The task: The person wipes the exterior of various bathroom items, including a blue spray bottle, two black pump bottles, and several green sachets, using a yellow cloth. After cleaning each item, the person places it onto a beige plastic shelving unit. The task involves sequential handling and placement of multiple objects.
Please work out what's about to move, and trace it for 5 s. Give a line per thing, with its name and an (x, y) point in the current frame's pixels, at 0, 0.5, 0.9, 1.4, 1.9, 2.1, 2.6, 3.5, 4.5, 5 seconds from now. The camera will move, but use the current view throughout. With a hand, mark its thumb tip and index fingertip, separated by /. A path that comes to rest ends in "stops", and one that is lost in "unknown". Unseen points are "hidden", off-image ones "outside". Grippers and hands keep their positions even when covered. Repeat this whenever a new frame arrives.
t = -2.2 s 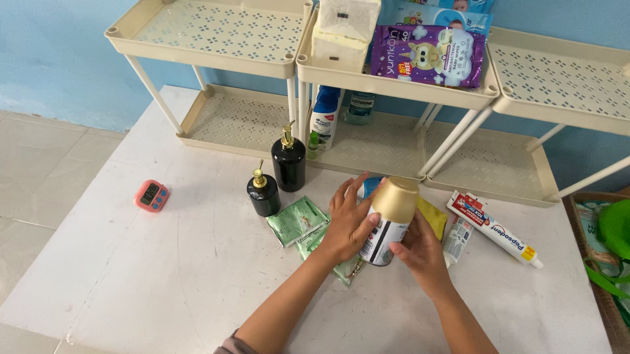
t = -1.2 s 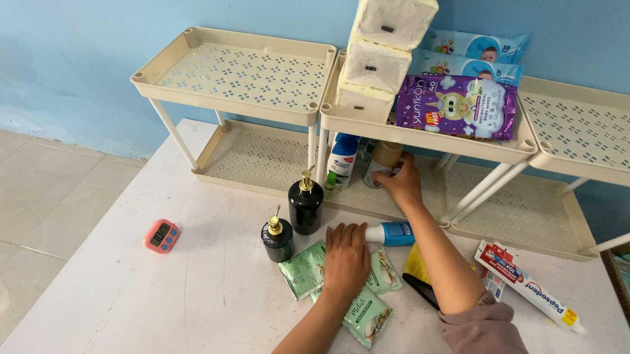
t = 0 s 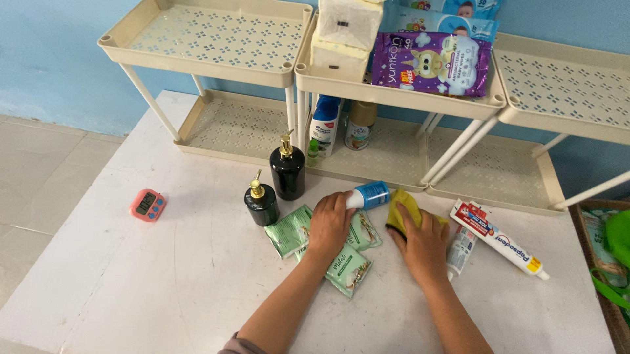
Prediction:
blue bottle with white cap: (368, 196) (376, 209) (381, 219) (381, 218) (378, 218) (378, 218) (380, 219) (381, 220) (368, 216) (366, 218)
yellow cloth with black trim: (408, 213) (381, 233) (419, 213) (414, 208) (409, 208) (412, 211) (413, 207) (411, 207) (391, 211) (387, 212)
left hand: (353, 209)/(349, 192) (358, 231)/(354, 216) (367, 238)/(362, 216) (368, 237)/(362, 216) (366, 236)/(362, 214) (367, 236)/(362, 214) (370, 242)/(366, 218) (371, 233)/(370, 213) (367, 230)/(366, 208) (368, 230)/(365, 207)
right hand: (388, 232)/(400, 202) (362, 253)/(361, 222) (406, 224)/(423, 197) (406, 221)/(414, 198) (396, 223)/(402, 199) (398, 225)/(403, 203) (400, 222)/(408, 201) (402, 223)/(408, 202) (381, 230)/(387, 207) (382, 232)/(385, 210)

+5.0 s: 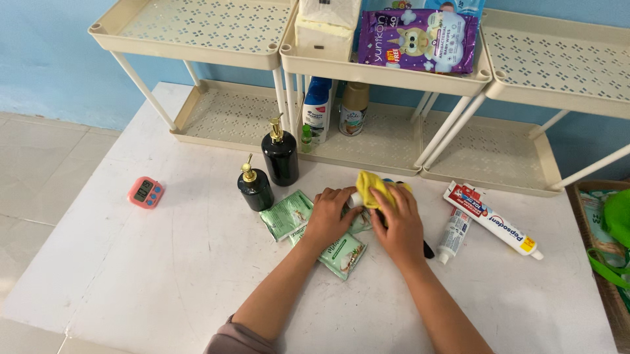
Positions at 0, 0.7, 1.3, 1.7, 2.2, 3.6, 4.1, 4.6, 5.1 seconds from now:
blue bottle with white cap: (358, 199) (373, 192) (368, 192) (371, 172) (350, 127) stops
yellow cloth with black trim: (379, 193) (407, 187) (402, 186) (424, 196) (424, 196) (402, 190) (397, 191) (422, 181) (373, 198)
green sachet: (359, 222) (359, 222) (359, 222) (359, 222) (359, 222) (359, 222) (357, 213) (380, 201) hidden
left hand: (360, 210)/(356, 188) (356, 205)/(356, 185) (350, 200)/(358, 177) (336, 185)/(338, 164) (324, 186)/(321, 164) (349, 230)/(336, 208) (351, 230)/(344, 211) (378, 212)/(375, 183) (352, 214)/(344, 192)
right hand: (373, 212)/(375, 190) (399, 201)/(408, 184) (381, 206)/(403, 174) (367, 187)/(381, 162) (345, 137)/(361, 117) (386, 201)/(402, 177) (394, 197)/(398, 180) (418, 181)/(427, 168) (355, 207)/(359, 190)

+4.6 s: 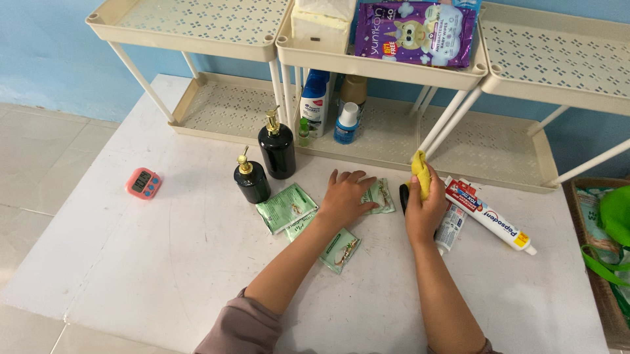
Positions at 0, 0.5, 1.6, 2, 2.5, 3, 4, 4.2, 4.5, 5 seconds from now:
yellow cloth with black trim: (419, 177) (370, 194) (366, 192) (399, 180) (385, 188) (373, 191) (388, 181) (374, 188) (402, 182) (385, 188)
green sachet: (378, 197) hidden hidden (367, 195) (359, 197) (354, 203) (359, 196) (354, 199) (364, 194) (355, 196)
left hand: (375, 207)/(373, 178) (349, 209)/(342, 188) (349, 215)/(341, 192) (353, 212)/(349, 181) stops
right hand: (415, 177)/(425, 164) (353, 202)/(357, 185) (355, 199)/(360, 182) (397, 189)/(399, 172) (372, 193)/(377, 179) (360, 201)/(365, 187) (374, 191)/(379, 178) (363, 198)/(367, 183) (392, 186)/(400, 172) (372, 194)/(376, 180)

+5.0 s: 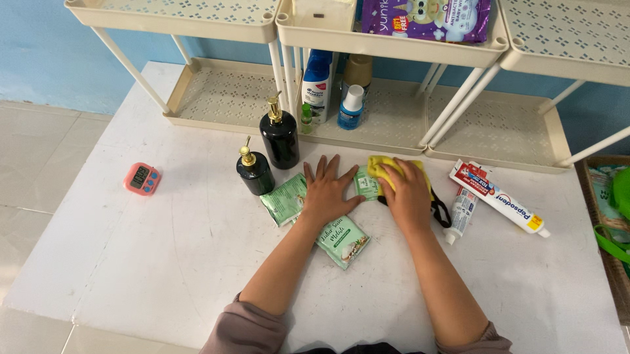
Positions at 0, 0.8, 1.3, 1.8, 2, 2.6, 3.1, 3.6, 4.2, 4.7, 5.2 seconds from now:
yellow cloth with black trim: (393, 173) (391, 170) (406, 165) (405, 166) (388, 168) (389, 172) (373, 187) (412, 162) (431, 161) (399, 165) (425, 161)
green sachet: (367, 184) (367, 185) (373, 181) (374, 181) (361, 203) stops
large black pump bottle: (281, 139) (281, 139) (281, 139) (281, 139) (281, 139) (284, 133) (310, 138) (374, 159) (382, 160) (388, 170) (395, 169)
left hand: (363, 200)/(355, 167) (364, 200)/(355, 167) (363, 199)/(355, 168) (364, 184)/(354, 163) (328, 158)/(305, 142) (311, 151)/(271, 136) (321, 152)/(281, 130) (370, 184)/(349, 141) (338, 156)/(342, 152) (364, 185)/(368, 172) (361, 182)/(366, 174)
right hand: (380, 180)/(384, 165) (375, 183)/(379, 167) (390, 175)/(395, 160) (394, 173)/(399, 158) (380, 179)/(384, 163) (378, 179)/(385, 166) (366, 184)/(372, 173) (400, 167)/(412, 146) (414, 160)/(428, 146) (383, 167)/(391, 153) (410, 163)/(419, 154)

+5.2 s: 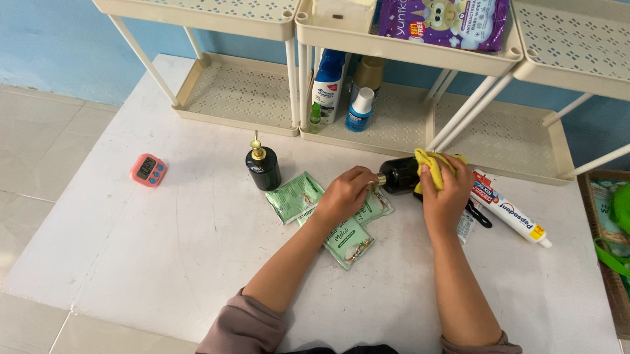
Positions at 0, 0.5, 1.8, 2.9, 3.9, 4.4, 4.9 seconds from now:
yellow cloth with black trim: (435, 168) (420, 170) (438, 168) (436, 165) (412, 167) (427, 171) (431, 170)
left hand: (371, 186)/(377, 177) (371, 187)/(373, 174) (367, 186)/(369, 165) (370, 184)/(371, 170) (368, 191)/(370, 175) (372, 182)/(362, 166) (374, 191)/(369, 179)
right hand: (421, 169)/(430, 161) (403, 171)/(411, 160) (429, 168)/(439, 158) (424, 168)/(436, 154) (399, 171)/(408, 157) (419, 170)/(430, 159) (423, 168)/(433, 157)

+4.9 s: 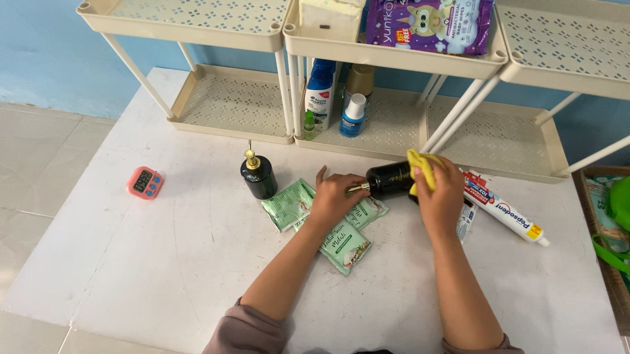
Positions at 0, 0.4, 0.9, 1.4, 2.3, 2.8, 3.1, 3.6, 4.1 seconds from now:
yellow cloth with black trim: (423, 171) (392, 176) (389, 173) (422, 169) (420, 169) (403, 172) (417, 170) stops
right hand: (415, 170)/(425, 158) (373, 188)/(379, 170) (378, 185)/(385, 167) (407, 169)/(418, 156) (410, 168)/(420, 158) (386, 178)/(397, 163) (403, 171)/(416, 157) (416, 171)/(427, 158) (411, 172)/(424, 159)

